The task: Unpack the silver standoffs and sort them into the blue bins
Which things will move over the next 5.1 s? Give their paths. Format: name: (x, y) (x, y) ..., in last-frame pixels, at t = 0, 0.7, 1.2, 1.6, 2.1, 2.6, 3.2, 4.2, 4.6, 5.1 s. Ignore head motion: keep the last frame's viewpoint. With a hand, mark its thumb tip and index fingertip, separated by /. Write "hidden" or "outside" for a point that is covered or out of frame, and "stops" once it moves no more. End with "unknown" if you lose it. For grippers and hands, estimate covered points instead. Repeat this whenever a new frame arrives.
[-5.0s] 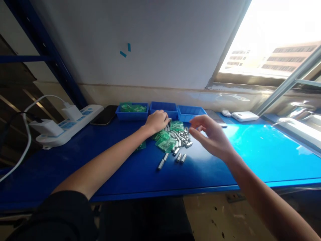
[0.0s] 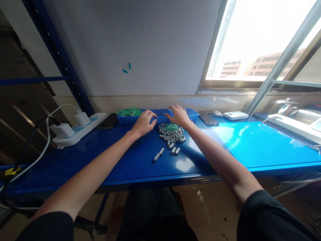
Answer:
green plastic bag: (172, 127) (172, 127) (172, 127) (172, 127) (172, 127) (171, 127) (135, 116) hidden hidden hidden
left hand: (157, 120)/(158, 117) (154, 121)/(156, 120) (151, 119)/(150, 119) (152, 119)/(153, 117) (150, 120)/(150, 119) (154, 121)/(155, 117) (138, 113)/(137, 110) (158, 125)/(154, 124) (161, 139)/(163, 135) (159, 137)/(158, 135)
right hand: (166, 114)/(169, 107) (168, 119)/(169, 118) (168, 120)/(168, 112) (170, 118)/(169, 112) (167, 121)/(167, 114) (170, 125)/(169, 126) (166, 120)/(164, 120) (159, 128)/(156, 125) (166, 110)/(166, 106) (160, 136)/(160, 134)

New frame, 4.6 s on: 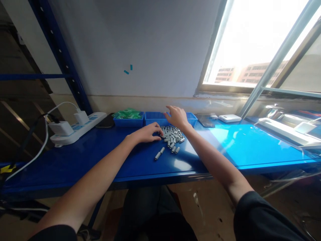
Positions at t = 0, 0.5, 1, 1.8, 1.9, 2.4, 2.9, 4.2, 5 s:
silver standoff: (157, 155) (157, 155) (157, 155) (154, 124) (154, 123) hidden hidden hidden hidden
silver standoff: (162, 150) (162, 150) (162, 150) (162, 150) (162, 150) (165, 145) (156, 122) hidden hidden
silver standoff: hidden (163, 132) (164, 109) hidden hidden hidden hidden hidden hidden
left hand: (162, 139)/(163, 135) (159, 137)/(158, 135) (159, 135)/(154, 132) (156, 123)/(150, 116) (156, 121)/(151, 116) (165, 147)/(163, 145) (156, 121)/(156, 123) (167, 132)/(166, 126) (157, 133)/(160, 132)
right hand: (166, 110)/(167, 107) (160, 135)/(160, 134) (164, 113)/(165, 112) (155, 126)/(154, 122) (155, 124)/(156, 122) (163, 117)/(164, 114) (158, 123)/(154, 121) (165, 132)/(163, 128) (165, 134)/(161, 134)

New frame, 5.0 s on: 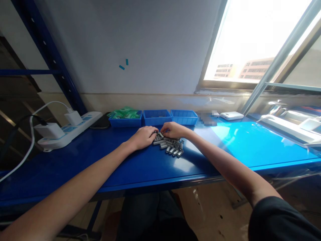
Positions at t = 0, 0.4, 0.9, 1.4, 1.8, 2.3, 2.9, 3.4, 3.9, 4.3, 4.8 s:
small silver screw: (161, 133) (172, 106) hidden hidden hidden hidden hidden hidden hidden hidden hidden
small silver screw: hidden hidden hidden hidden hidden hidden (163, 120) (179, 103) hidden hidden hidden
left hand: (157, 134)/(159, 132) (158, 132)/(161, 132) (158, 129)/(160, 129) (162, 129)/(163, 130) (164, 132)/(163, 133) (166, 122)/(166, 125) (164, 126)/(163, 121) (167, 130)/(167, 130) (162, 131)/(162, 132) (161, 117)/(162, 119) (170, 137)/(167, 138)
right hand: (165, 134)/(160, 135) (173, 107)/(172, 106) (172, 130)/(167, 131) (170, 126)/(166, 127) (177, 115)/(176, 111) (168, 116)/(166, 114) (167, 122)/(163, 119) (178, 108)/(176, 107) (164, 122)/(164, 120) (162, 121)/(160, 119) (176, 116)/(176, 113)

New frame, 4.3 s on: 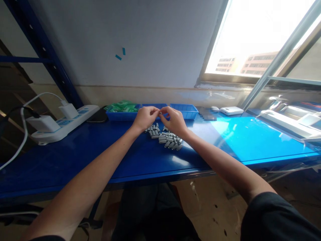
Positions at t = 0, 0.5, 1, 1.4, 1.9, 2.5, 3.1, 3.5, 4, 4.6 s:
small silver screw: hidden hidden (157, 114) (181, 100) hidden hidden hidden hidden hidden hidden
left hand: (160, 111)/(161, 113) (168, 131)/(166, 132) (163, 113)/(159, 119) (163, 134)/(161, 133) (162, 133)/(160, 133) (164, 112)/(165, 117) (166, 132)/(166, 133) (162, 121)/(161, 117) (162, 116)/(160, 114) (161, 118)/(161, 116)
right hand: (161, 115)/(159, 113) (175, 110)/(175, 108) (160, 117)/(157, 114) (181, 104)/(179, 101) (163, 119)/(163, 116) (164, 113)/(163, 113) (167, 114)/(166, 112) (165, 118)/(161, 116) (160, 117)/(163, 115) (159, 119)/(163, 116)

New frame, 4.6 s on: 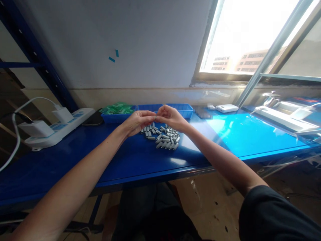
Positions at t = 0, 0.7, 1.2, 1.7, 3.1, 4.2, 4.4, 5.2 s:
small silver screw: hidden hidden (156, 120) (174, 100) hidden hidden hidden hidden
left hand: (156, 118)/(156, 116) (161, 130)/(161, 131) (157, 122)/(153, 115) (158, 118)/(155, 120) (143, 123)/(149, 120) (136, 119)/(138, 120) (139, 118)/(142, 113) (137, 126)/(138, 126)
right hand: (154, 119)/(159, 116) (173, 111)/(173, 109) (159, 122)/(155, 119) (173, 102)/(173, 102) (145, 128)/(148, 128) unknown

